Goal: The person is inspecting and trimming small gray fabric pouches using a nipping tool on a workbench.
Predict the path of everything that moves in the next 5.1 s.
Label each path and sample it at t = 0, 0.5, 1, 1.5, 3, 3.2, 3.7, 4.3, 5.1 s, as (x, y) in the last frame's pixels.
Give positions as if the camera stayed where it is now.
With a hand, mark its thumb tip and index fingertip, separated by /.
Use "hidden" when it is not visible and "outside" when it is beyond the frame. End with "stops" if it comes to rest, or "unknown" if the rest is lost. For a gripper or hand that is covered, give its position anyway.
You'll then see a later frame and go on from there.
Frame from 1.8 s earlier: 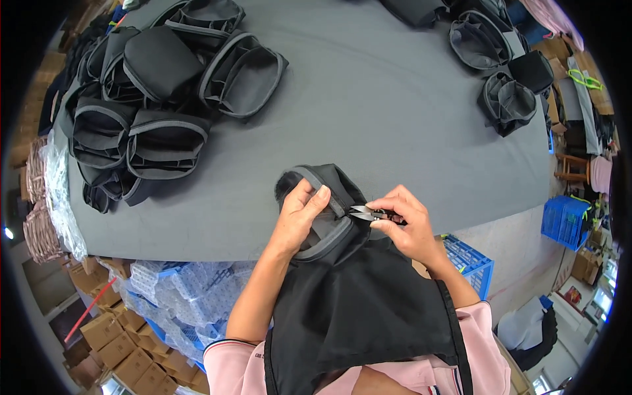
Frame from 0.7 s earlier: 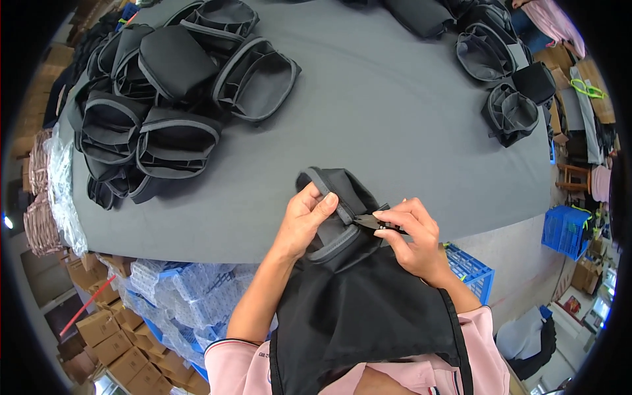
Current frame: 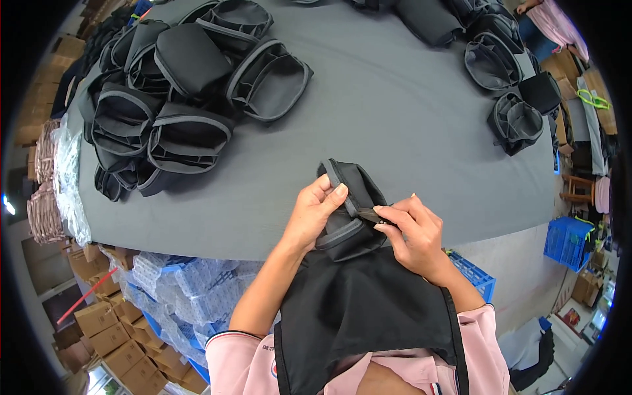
gray fabric pouch: (351, 209) (381, 188) (105, 50) outside outside outside hidden hidden hidden
gray fabric pouch: (515, 122) (515, 122) (515, 122) (515, 122) (295, 191) (294, 199) (284, 202) (287, 202) (291, 204)
black thread snips with orange cord: (376, 217) (451, 236) (413, 211) (528, 163) (376, 185) (365, 185) (343, 211) (349, 209) (361, 213)
left hand: (344, 184)/(353, 179) (317, 184)/(344, 191) (77, 96)/(83, 98) (142, 109)/(130, 95) (344, 216)/(327, 190) (341, 226)/(325, 199) (323, 206)/(315, 206) (329, 211)/(318, 201) (323, 203)/(323, 209)
right hand: (380, 223)/(382, 210) (431, 234)/(444, 215) (403, 201)/(397, 203) (521, 152)/(520, 151) (359, 186)/(354, 189) (345, 191)/(348, 190) (332, 221)/(331, 211) (352, 215)/(348, 198) (357, 216)/(355, 204)

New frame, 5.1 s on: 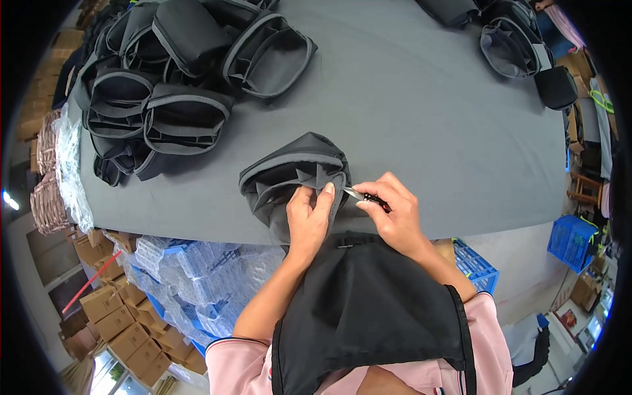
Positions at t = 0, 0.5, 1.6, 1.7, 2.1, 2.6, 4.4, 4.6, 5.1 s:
gray fabric pouch: (294, 185) (305, 185) (308, 186) (310, 196) (315, 203) (315, 199) (316, 203) (317, 202) (326, 176)
black thread snips with orange cord: (367, 197) (366, 214) (370, 191) (370, 204) (370, 196) (375, 227) (385, 218) (377, 215) (367, 188)
left hand: (327, 185)/(327, 191) (342, 184)/(338, 193) (337, 224)/(322, 199) (333, 229)/(324, 214) (343, 242)/(343, 233) (355, 236)/(348, 218) (346, 220)/(333, 235) (345, 222)/(333, 235) (278, 148)/(301, 141)
right hand: (363, 201)/(362, 188) (365, 221)/(365, 207) (355, 196)/(349, 187) (357, 205)/(354, 199) (358, 212)/(355, 205) (376, 234)/(377, 217) (380, 227)/(382, 211) (377, 222)/(376, 208) (350, 197)/(369, 181)

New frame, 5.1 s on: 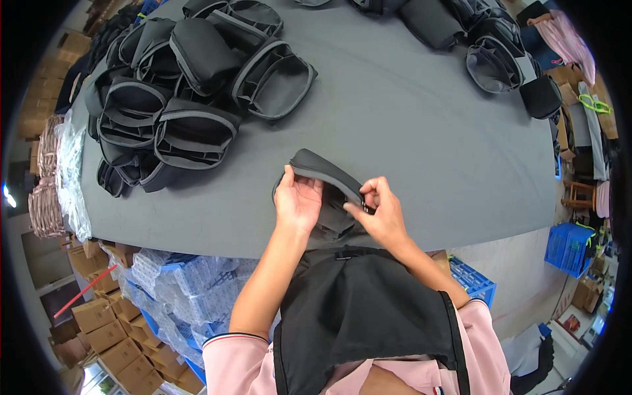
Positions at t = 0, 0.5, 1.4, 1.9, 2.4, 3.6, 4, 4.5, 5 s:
gray fabric pouch: (324, 194) (312, 206) (308, 197) (307, 191) (309, 192) (312, 198) (313, 202) (317, 200) (313, 206)
black thread snips with orange cord: (362, 201) (352, 180) (371, 193) (375, 186) (380, 187) (361, 196) (379, 197) (368, 174) (341, 174)
left hand: (281, 166)/(302, 159) (350, 193)/(341, 195) (354, 209)/(331, 199) (342, 195)/(330, 191) (345, 183)/(332, 185) (346, 183)/(336, 188) (346, 194)/(335, 188) (365, 200)/(341, 189) (351, 196)/(333, 193)
right hand: (346, 210)/(364, 195) (343, 187)/(347, 192) (358, 200)/(360, 197) (360, 191)/(361, 183) (374, 191)/(374, 179) (369, 203)/(363, 190) (374, 204)/(376, 193) (355, 179)/(360, 174) (346, 182)/(352, 174)

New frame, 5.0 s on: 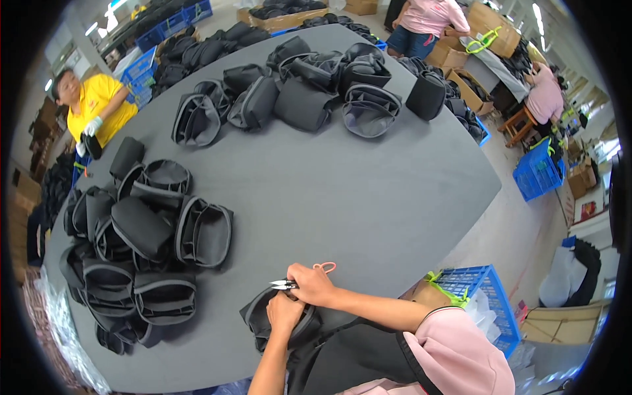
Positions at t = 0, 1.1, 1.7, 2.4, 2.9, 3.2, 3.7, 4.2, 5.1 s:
gray fabric pouch: (278, 318) (297, 328) (299, 329) (296, 330) (295, 329) (294, 329) (296, 329) (294, 328) (290, 325)
black thread snips with orange cord: (286, 284) (316, 302) (314, 298) (319, 307) (319, 308) (318, 308) (314, 306) (317, 312) (316, 306)
left hand: (304, 296)/(291, 300) (313, 319)/(308, 309) (317, 323)/(314, 314) (317, 324)/(314, 315) (313, 318)/(309, 306) (311, 320)/(307, 312) (313, 323)/(306, 320) (309, 322)/(306, 313) (291, 311)/(297, 308)
right hand: (294, 288)/(295, 280) (323, 303)/(313, 296) (322, 300)/(309, 294) (324, 304)/(313, 301) (323, 310)/(316, 302) (321, 311)/(313, 301) (320, 309)/(314, 301) (320, 316)/(313, 306) (320, 310)/(314, 302)

